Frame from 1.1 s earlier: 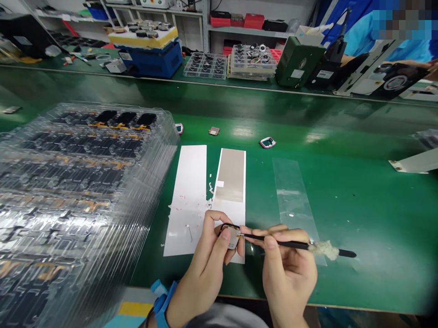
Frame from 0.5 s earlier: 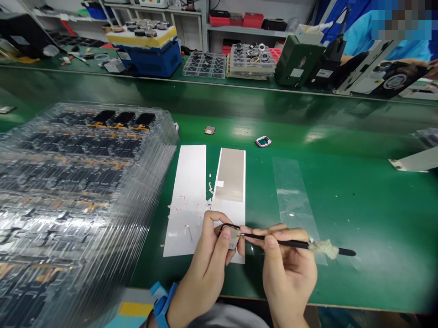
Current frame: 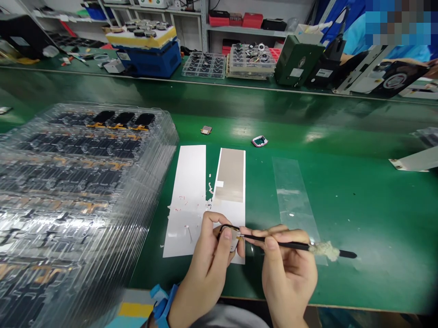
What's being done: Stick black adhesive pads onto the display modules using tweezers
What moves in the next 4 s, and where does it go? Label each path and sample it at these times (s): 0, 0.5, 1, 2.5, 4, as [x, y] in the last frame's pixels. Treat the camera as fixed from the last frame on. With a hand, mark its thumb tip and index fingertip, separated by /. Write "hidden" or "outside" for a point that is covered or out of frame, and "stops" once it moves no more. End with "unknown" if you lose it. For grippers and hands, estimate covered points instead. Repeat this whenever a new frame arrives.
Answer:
black tweezers with a wad of tape: [296, 245] [291, 241] [346, 253] [344, 269] [342, 268]
small display module: [230, 236] [228, 236] [235, 242] [257, 257] [252, 248]
left hand: [228, 225]/[230, 234] [233, 227]/[226, 233] [244, 239]/[237, 246] [259, 260]/[268, 263] [259, 250]/[270, 218]
right hand: [269, 236]/[273, 241] [266, 234]/[269, 238] [306, 244]/[313, 245] [313, 263]/[319, 265] [301, 252]/[314, 258]

